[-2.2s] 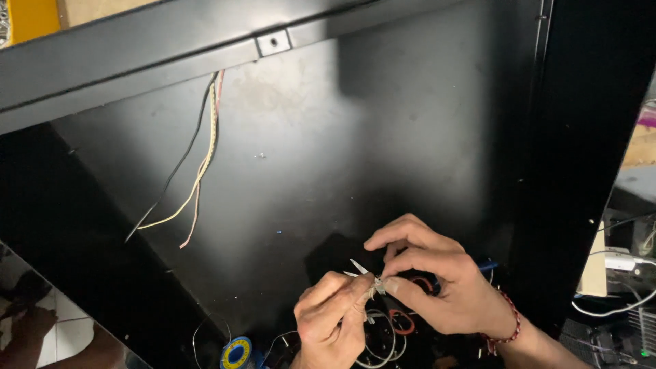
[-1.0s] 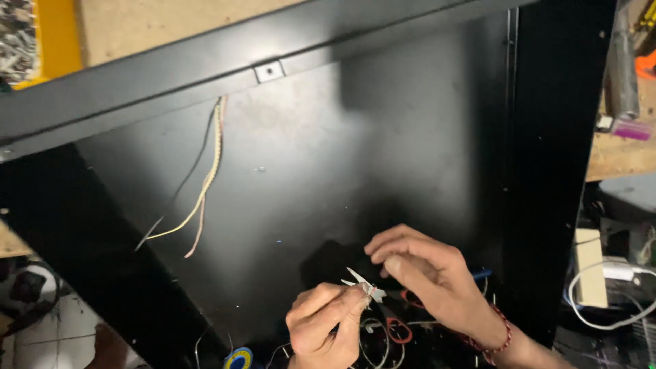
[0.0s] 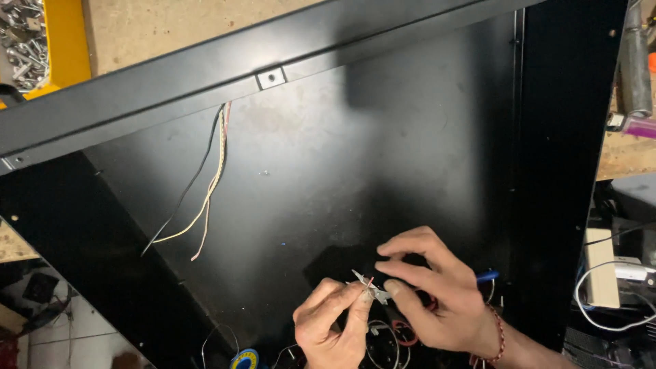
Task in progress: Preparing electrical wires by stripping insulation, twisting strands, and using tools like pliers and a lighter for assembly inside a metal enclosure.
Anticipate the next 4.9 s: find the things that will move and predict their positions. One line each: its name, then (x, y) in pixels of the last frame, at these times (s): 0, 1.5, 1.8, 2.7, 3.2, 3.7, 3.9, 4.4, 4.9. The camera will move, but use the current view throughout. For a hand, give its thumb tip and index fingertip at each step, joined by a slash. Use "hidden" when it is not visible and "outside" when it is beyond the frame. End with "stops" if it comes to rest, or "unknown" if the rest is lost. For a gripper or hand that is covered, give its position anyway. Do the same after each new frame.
white multi-core cable: (368, 289) (364, 287) (364, 289) (369, 295) (364, 301) (365, 306) (367, 306) (363, 341) (366, 324)
left hand: (372, 289)/(367, 287) (364, 283)/(362, 281) (365, 286)/(361, 279) (369, 298)/(372, 295) (363, 296)/(359, 295) (362, 297)/(360, 299) (360, 311)/(364, 293) (365, 289)/(369, 265) (362, 277)/(360, 261)
right hand: (388, 276)/(377, 265) (379, 277)/(370, 280) (364, 290)/(362, 284) (377, 292)/(373, 293) (381, 295)/(363, 282) (373, 302)/(370, 304) (377, 299)/(372, 304) (372, 298)/(366, 298) (376, 292)/(371, 294)

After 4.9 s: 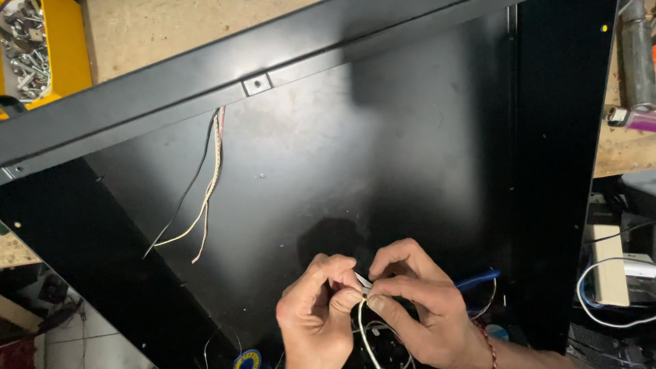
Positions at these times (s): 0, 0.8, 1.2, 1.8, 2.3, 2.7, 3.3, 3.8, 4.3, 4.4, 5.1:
white multi-core cable: (362, 328) (370, 328) (375, 331) (361, 328) (356, 357) (363, 359) (341, 351) (336, 349) (338, 349) (338, 349) (342, 346)
blue-handled cutting pliers: (472, 281) (472, 281) (472, 281) (472, 281) (472, 281) (448, 304) (494, 247) (372, 314) stops
left hand: (358, 281)/(355, 265) (366, 299)/(370, 294) (374, 291)/(373, 291) (359, 293)/(364, 297) (348, 287)/(356, 286) (347, 290)/(352, 286) (327, 285)/(335, 277) (324, 285)/(329, 275) (329, 287)/(335, 280) stops
right hand: (372, 296)/(367, 298) (386, 284)/(370, 279) (373, 290)/(366, 288) (399, 257)/(402, 260) (439, 278)/(430, 277) (478, 286)/(464, 290) (492, 266)/(471, 237) (413, 322)/(394, 333) (403, 321)/(403, 360) (404, 321)/(404, 361) (402, 312)/(407, 352)

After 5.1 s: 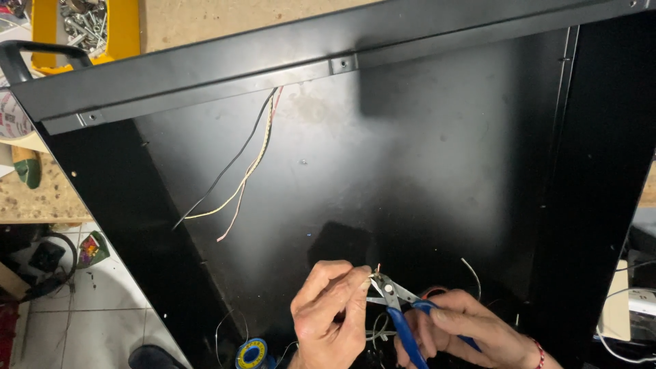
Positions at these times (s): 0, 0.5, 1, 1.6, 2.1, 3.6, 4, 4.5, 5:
blue-handled cutting pliers: (404, 309) (406, 312) (406, 316) (404, 316) (412, 311) (396, 318) stops
left hand: (365, 277)/(370, 271) (367, 278)/(371, 271) (375, 282)/(383, 276) (376, 286)/(386, 281) (351, 263)/(366, 257) (362, 283)/(363, 276) stops
right hand: (430, 311)/(431, 350) (423, 303)/(435, 342) (420, 319)/(433, 356) (416, 318)/(438, 349) (425, 332)/(422, 359) (418, 318)/(410, 356) (419, 320)/(415, 353) (416, 319)/(413, 352) (414, 312)/(400, 346)

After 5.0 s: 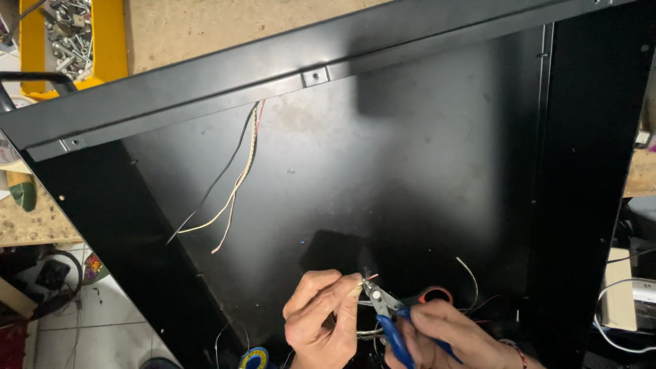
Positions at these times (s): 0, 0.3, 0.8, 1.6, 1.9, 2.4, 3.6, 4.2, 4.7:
white multi-core cable: (364, 333) (364, 335) (345, 338) (366, 291) (370, 302) (375, 297) (371, 283) (366, 278) (370, 284)
blue-handled cutting pliers: (390, 318) (393, 318) (405, 333) (385, 340) stops
left hand: (356, 284)/(357, 278) (353, 280)/(353, 273) (337, 268)/(344, 262) (362, 291)/(366, 274) (369, 292)/(375, 288) (372, 288)/(377, 284) (365, 279)/(370, 280) (360, 277)/(363, 279) (364, 281)/(367, 280)
right hand: (411, 311)/(398, 346) (397, 333)/(408, 359) outside/(419, 345) (383, 287)/(378, 279) (372, 295)/(372, 293) (381, 290)/(395, 300) (377, 286)/(382, 267) (382, 285)/(384, 258) (391, 271)/(389, 295)

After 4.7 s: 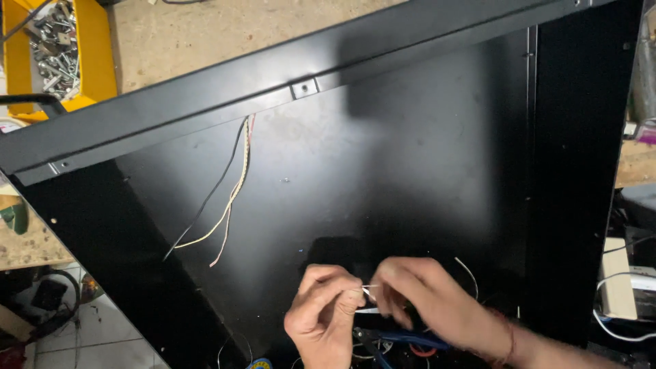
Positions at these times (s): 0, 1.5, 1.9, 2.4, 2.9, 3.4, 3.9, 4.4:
right hand: (386, 274)/(386, 297) (377, 278)/(377, 253) (375, 280)/(389, 293) (374, 274)/(376, 278) (383, 272)/(375, 272) (378, 284)/(388, 294) (379, 271)/(379, 280) (390, 271)/(379, 272)

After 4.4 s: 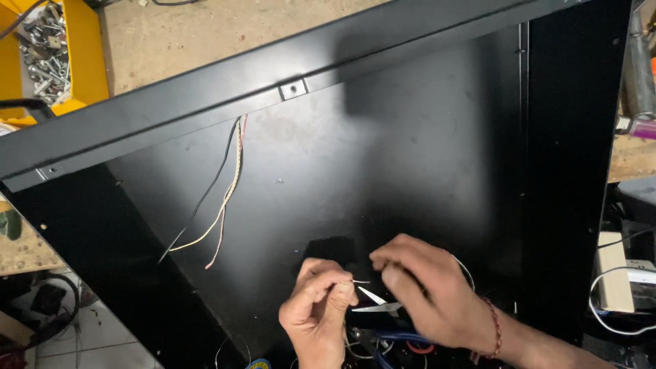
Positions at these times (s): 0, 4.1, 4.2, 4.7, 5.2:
white multi-core cable: (355, 282) (407, 324) (382, 334) (371, 308) (369, 307)
left hand: (350, 282)/(352, 279) (396, 290)/(400, 307) (393, 289)/(398, 300) (399, 295)/(402, 307) (390, 286)/(398, 298)
right hand: (384, 271)/(374, 273) (428, 295)/(420, 284) (435, 283)/(430, 270) (413, 294)/(410, 289) (417, 281)/(404, 271)

